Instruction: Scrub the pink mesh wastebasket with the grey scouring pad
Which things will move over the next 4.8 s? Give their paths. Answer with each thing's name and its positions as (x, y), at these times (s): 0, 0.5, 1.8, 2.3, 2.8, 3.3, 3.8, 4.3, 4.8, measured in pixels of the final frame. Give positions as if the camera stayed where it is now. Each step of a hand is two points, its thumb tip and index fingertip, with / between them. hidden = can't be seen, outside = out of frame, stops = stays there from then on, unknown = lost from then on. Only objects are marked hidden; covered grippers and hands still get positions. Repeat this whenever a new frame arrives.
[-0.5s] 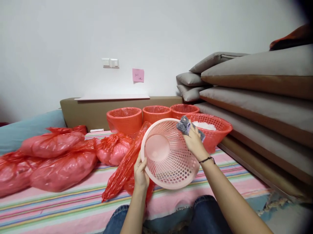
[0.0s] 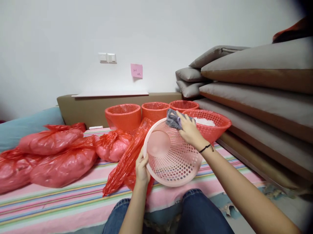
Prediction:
pink mesh wastebasket: (173, 152) (178, 159) (170, 146) (180, 154) (179, 154) (180, 152) (183, 154) (184, 161) (188, 164)
grey scouring pad: (176, 120) (163, 133) (214, 169) (184, 153) (164, 154) (164, 153) (166, 161) (169, 173) (200, 214)
left hand: (149, 153)/(148, 147) (153, 155)/(151, 148) (146, 154)/(143, 147) (157, 158)/(155, 150) (154, 157)/(153, 148) (157, 156)/(156, 148) (158, 156)/(155, 146) (155, 169)/(152, 153) (155, 168)/(155, 151)
right hand: (178, 129)/(167, 115) (168, 145)/(151, 130) (226, 180)/(207, 167) (182, 147)/(176, 143) (162, 158)/(156, 152) (158, 157)/(158, 150) unknown

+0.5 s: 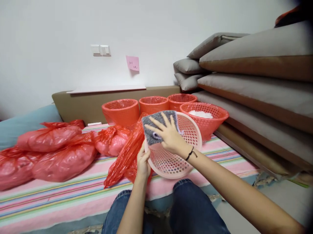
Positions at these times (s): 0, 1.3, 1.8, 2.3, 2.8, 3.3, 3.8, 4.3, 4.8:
pink mesh wastebasket: (174, 151) (166, 139) (176, 147) (175, 146) (176, 144) (180, 146) (180, 153) (183, 156) (176, 161)
grey scouring pad: (159, 127) (209, 159) (180, 146) (162, 147) (162, 147) (164, 154) (166, 164) (194, 200) (195, 177)
left hand: (150, 148)/(148, 141) (143, 148)/(140, 141) (154, 151)/(152, 143) (151, 150)/(149, 142) (153, 149)/(153, 141) (155, 149)/(152, 139) (152, 161)/(149, 147) (152, 161)/(151, 145) (152, 168)/(138, 149)
right hand: (164, 138)/(146, 124) (220, 169)/(202, 157) (178, 139)/(173, 136) (160, 151)/(154, 146) (155, 150)/(156, 144) unknown

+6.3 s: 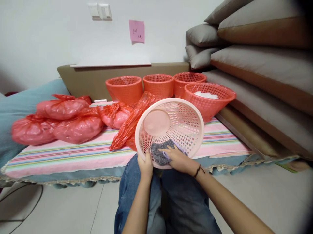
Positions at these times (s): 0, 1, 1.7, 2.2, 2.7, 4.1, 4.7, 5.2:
grey scouring pad: hidden (172, 169) (166, 149) (147, 126) (145, 130) (163, 126) (153, 132) (154, 134)
left hand: (148, 148)/(142, 140) (143, 142)/(137, 134) (144, 144)/(137, 135) (141, 146)/(135, 135) (138, 142)/(133, 133) (153, 148)/(143, 136) (151, 150)/(142, 134) (149, 145)/(142, 132)

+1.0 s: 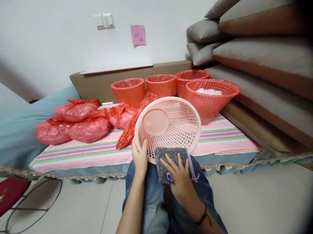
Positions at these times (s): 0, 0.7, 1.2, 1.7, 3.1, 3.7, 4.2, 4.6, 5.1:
pink mesh wastebasket: (168, 131) (169, 129) (169, 130) (168, 130) (174, 128) stops
grey scouring pad: (173, 164) (166, 145) (150, 125) (148, 128) (164, 123) (156, 130) (157, 132) (161, 155) (188, 156)
left hand: (144, 138)/(139, 132) (146, 141)/(140, 133) (144, 143)/(138, 133) (140, 139)/(137, 131) (155, 145)/(146, 133) (154, 146)/(144, 132) (151, 142)/(144, 130) (143, 141)/(145, 133) (150, 140)/(146, 132)
right hand: (177, 183)/(160, 159) (174, 153)/(161, 139) (147, 126)/(145, 123) (146, 133)/(143, 129) (166, 126)/(157, 120) (153, 136)/(151, 131) (152, 137)/(150, 135) (161, 165)/(151, 152) (194, 173)/(173, 165)

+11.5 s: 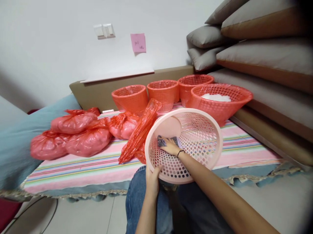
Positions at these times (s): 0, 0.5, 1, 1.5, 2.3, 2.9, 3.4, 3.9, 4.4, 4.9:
grey scouring pad: (165, 141) (165, 143) (179, 180) (217, 175) (168, 132) (178, 155) (190, 184) (207, 176) (195, 176) (182, 162)
left hand: (161, 164)/(150, 149) (160, 160)/(149, 147) (156, 160)/(149, 149) (158, 161)/(149, 148) (171, 171)/(154, 150) (169, 166)/(165, 154) (163, 164)/(164, 156) (159, 161)/(155, 147) (168, 164)/(158, 151) (151, 137)/(153, 124)
right hand: (160, 147)/(158, 137) (162, 146)/(159, 147) (180, 202)/(164, 184) (210, 197)/(193, 184) (163, 139)/(162, 130) unknown

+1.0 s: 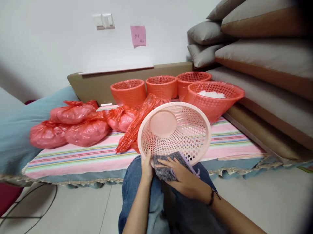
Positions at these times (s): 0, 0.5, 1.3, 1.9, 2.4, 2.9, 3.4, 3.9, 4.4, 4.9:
grey scouring pad: (170, 166) (204, 163) (162, 126) (170, 146) (179, 170) (194, 163) (183, 163) (173, 151) (159, 131) (159, 134)
left hand: (150, 149)/(144, 139) (151, 150)/(144, 139) (163, 159)/(149, 141) (161, 154)/(158, 145) (156, 153)/(158, 146) (152, 149)/(149, 138) (160, 153)/(152, 141) (146, 128)/(148, 116) (147, 130)/(147, 119) (146, 131)/(145, 124)
right hand: (169, 184)/(155, 170) (196, 181)/(182, 171) (158, 131)/(157, 123) unknown

